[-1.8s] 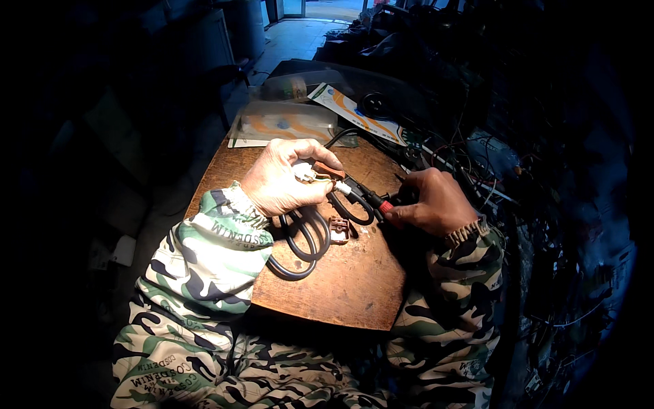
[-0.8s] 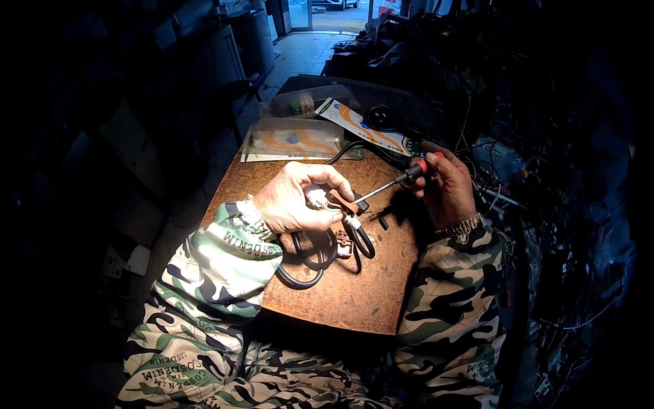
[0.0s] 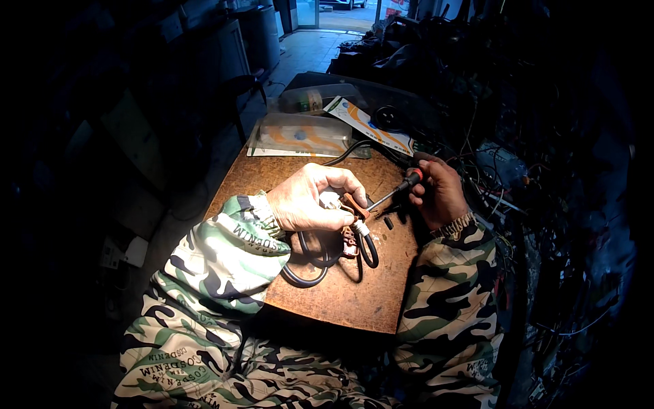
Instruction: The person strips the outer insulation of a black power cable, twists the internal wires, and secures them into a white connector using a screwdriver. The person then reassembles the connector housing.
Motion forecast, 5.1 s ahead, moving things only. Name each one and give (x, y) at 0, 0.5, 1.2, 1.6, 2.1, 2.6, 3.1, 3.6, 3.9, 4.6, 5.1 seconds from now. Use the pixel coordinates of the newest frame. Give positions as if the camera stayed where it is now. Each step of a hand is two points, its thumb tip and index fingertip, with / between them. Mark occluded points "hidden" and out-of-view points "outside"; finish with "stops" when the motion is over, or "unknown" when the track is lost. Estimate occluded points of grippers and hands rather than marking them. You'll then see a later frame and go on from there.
black power cable with brown and white connector: (360, 226) (360, 226) (362, 228) (363, 226) (359, 222) (358, 211) (356, 205) (349, 197) stops
left hand: (349, 220)/(362, 204) (350, 219)/(362, 204) (354, 221)/(364, 207) (353, 219)/(364, 205) (349, 213)/(360, 198) (347, 204)/(357, 188) (345, 197)/(356, 183) (333, 190)/(347, 172) (334, 191)/(348, 175) (338, 184)/(349, 171) (336, 181)/(347, 169)

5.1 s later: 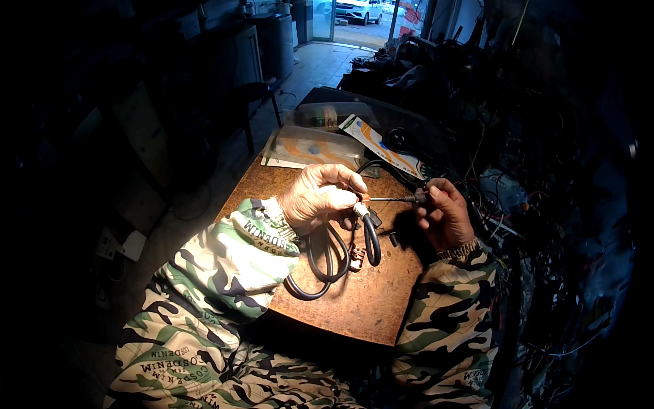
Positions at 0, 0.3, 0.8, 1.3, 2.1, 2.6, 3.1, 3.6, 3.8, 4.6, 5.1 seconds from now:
black power cable with brown and white connector: (361, 209) (355, 195) (361, 200) (362, 210) (363, 214) (361, 207) (362, 180) (365, 189) (373, 198) (376, 201) (372, 203)
red-handled screwdriver: (417, 198) (414, 198) (419, 194) (419, 198) (418, 200) (417, 202) (435, 179) (400, 193) (391, 186) stops
left hand: (351, 196)/(362, 186) (345, 185)/(357, 174) (351, 195)/(365, 173) (349, 203)/(366, 189) (352, 207)/(365, 191) (349, 198)/(364, 183) (352, 180)/(362, 165) (354, 188)/(357, 175) (363, 198)/(365, 182) (365, 202)/(370, 183) (360, 203)/(365, 191)
right hand: (433, 186)/(433, 186) (433, 193)/(427, 193) (432, 194)/(433, 185) (434, 199)/(436, 186) (437, 181)/(431, 190) (435, 188)/(431, 196) (445, 178)/(442, 183) (407, 186)/(402, 184) (386, 206)/(384, 201) stops

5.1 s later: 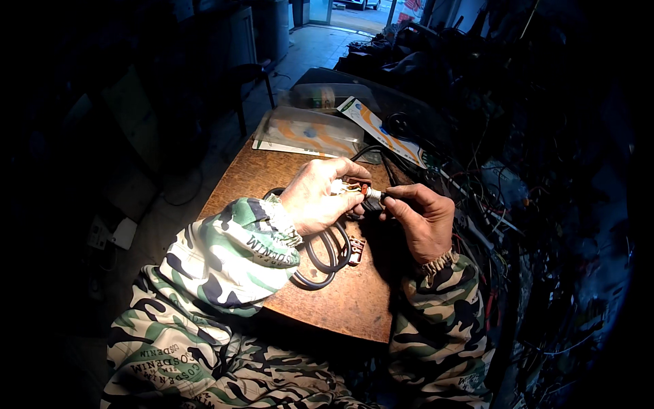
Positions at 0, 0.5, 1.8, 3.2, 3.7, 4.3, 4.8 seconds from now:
black power cable with brown and white connector: (373, 193) (372, 198) (353, 163) (361, 221) (364, 209) (376, 196) (385, 209)
left hand: (360, 193)/(366, 180) (363, 200)/(365, 183) (347, 170)/(353, 158) (349, 227)/(365, 207) (351, 215)/(371, 192) (354, 196)/(377, 180) (361, 205)/(385, 196)
right hand: (389, 200)/(387, 194) (387, 204)/(386, 199) (389, 223)/(393, 218) (381, 214)/(375, 206) (383, 211)/(372, 196) (429, 184)/(427, 176) (408, 198)/(419, 188)

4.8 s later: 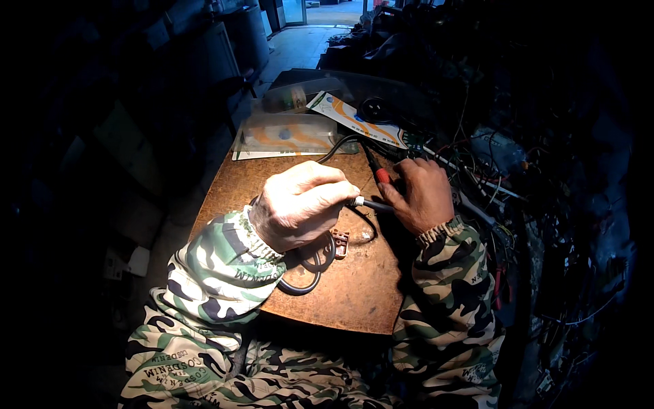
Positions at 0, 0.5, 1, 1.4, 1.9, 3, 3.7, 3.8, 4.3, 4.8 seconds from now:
black power cable with brown and white connector: (358, 200) (373, 230) (376, 236) (382, 240) (359, 202) (329, 153) (323, 148) (322, 148) (321, 151) (320, 144)
red-handled screwdriver: (378, 171) (437, 144) (459, 175) (449, 180) (387, 148) stops
left hand: (335, 200)/(354, 188) (353, 244)/(373, 232) (351, 242)/(379, 236) (361, 248)/(379, 236) (350, 212)/(357, 182) (318, 163)/(330, 148) (310, 156)/(319, 147) (309, 156)/(318, 147) (312, 159)/(320, 151) (309, 153)/(315, 134)
right hand: (391, 183)/(402, 171) (463, 131)/(460, 121) (492, 139)/(484, 110) (471, 133)/(467, 102) (401, 113)/(392, 112) (403, 132)/(393, 140) stops

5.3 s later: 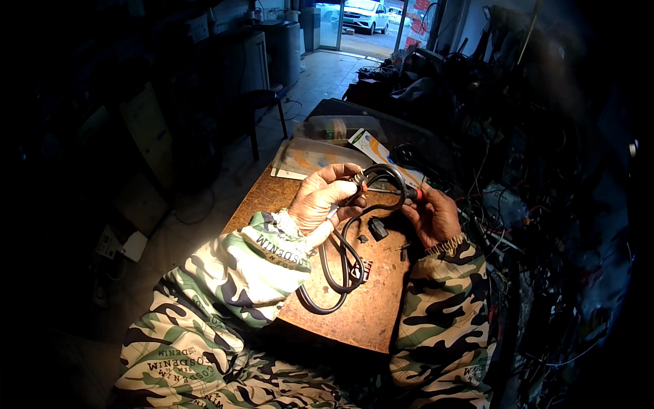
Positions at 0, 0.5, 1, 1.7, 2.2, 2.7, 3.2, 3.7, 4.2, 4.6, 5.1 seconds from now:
black power cable with brown and white connector: (360, 179) (359, 177) (358, 171) (358, 174) (362, 175) (357, 171) (357, 173) (357, 172) (361, 173) (347, 161) (385, 208)
red-handled screwdriver: (410, 192) (410, 193) (411, 193) (413, 196) (415, 193) (411, 197) (412, 192) (412, 198) (415, 196) (436, 182) (420, 198)
left hand: (351, 184)/(356, 170) (350, 184)/(358, 170) (348, 179)/(357, 163) (346, 182)/(357, 165) (349, 183)/(361, 164) (346, 182)/(358, 164) (344, 182)/(355, 165) (345, 182)/(357, 166) (348, 184)/(361, 166) (341, 174)/(353, 157) (371, 213)/(380, 191)
right hand: (428, 183)/(417, 186) (428, 182)/(416, 186) (431, 183)/(421, 187) (429, 187)/(418, 192) (433, 177)/(421, 185) (427, 188)/(421, 192) (427, 179)/(419, 187) (423, 185)/(418, 194) (429, 186)/(424, 192) (454, 178)/(445, 190) (396, 217)/(397, 202)

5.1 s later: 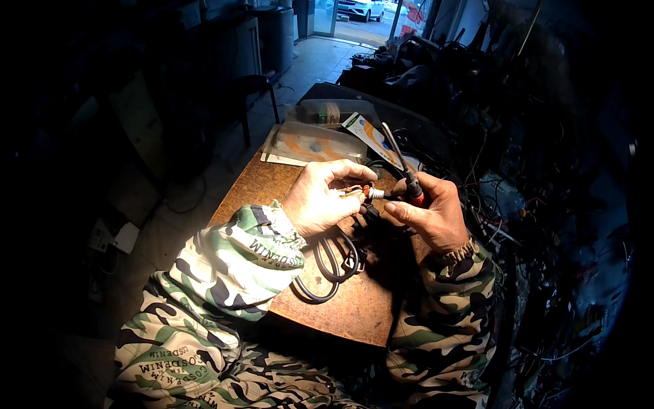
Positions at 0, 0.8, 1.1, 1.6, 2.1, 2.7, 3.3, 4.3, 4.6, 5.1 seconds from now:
black power cable with brown and white connector: (374, 193) (371, 203) (369, 202) (367, 203) (367, 184) (365, 175) (356, 187) (333, 164) (335, 166) (332, 171)
red-handled screwdriver: (411, 183) (406, 183) (403, 188) (396, 189) (407, 174) (400, 182) (334, 228) (416, 188) (415, 192) (408, 194)
left hand: (359, 199)/(368, 175) (360, 218)/(364, 190) (359, 216)/(360, 190) (361, 212)/(360, 190) (356, 186)/(357, 171) (350, 175)/(344, 150) (351, 178)/(355, 172) (343, 172)/(340, 154) (345, 173)/(343, 155) (339, 179)/(337, 161)
right hand: (386, 203)/(387, 187) (386, 201)/(385, 199) (382, 206)/(381, 201) (379, 204)/(380, 205) (380, 191)/(380, 190) (378, 189)/(386, 194) (355, 216)/(359, 200) (431, 205)/(449, 188) (429, 202)/(440, 191) (430, 195)/(429, 196)

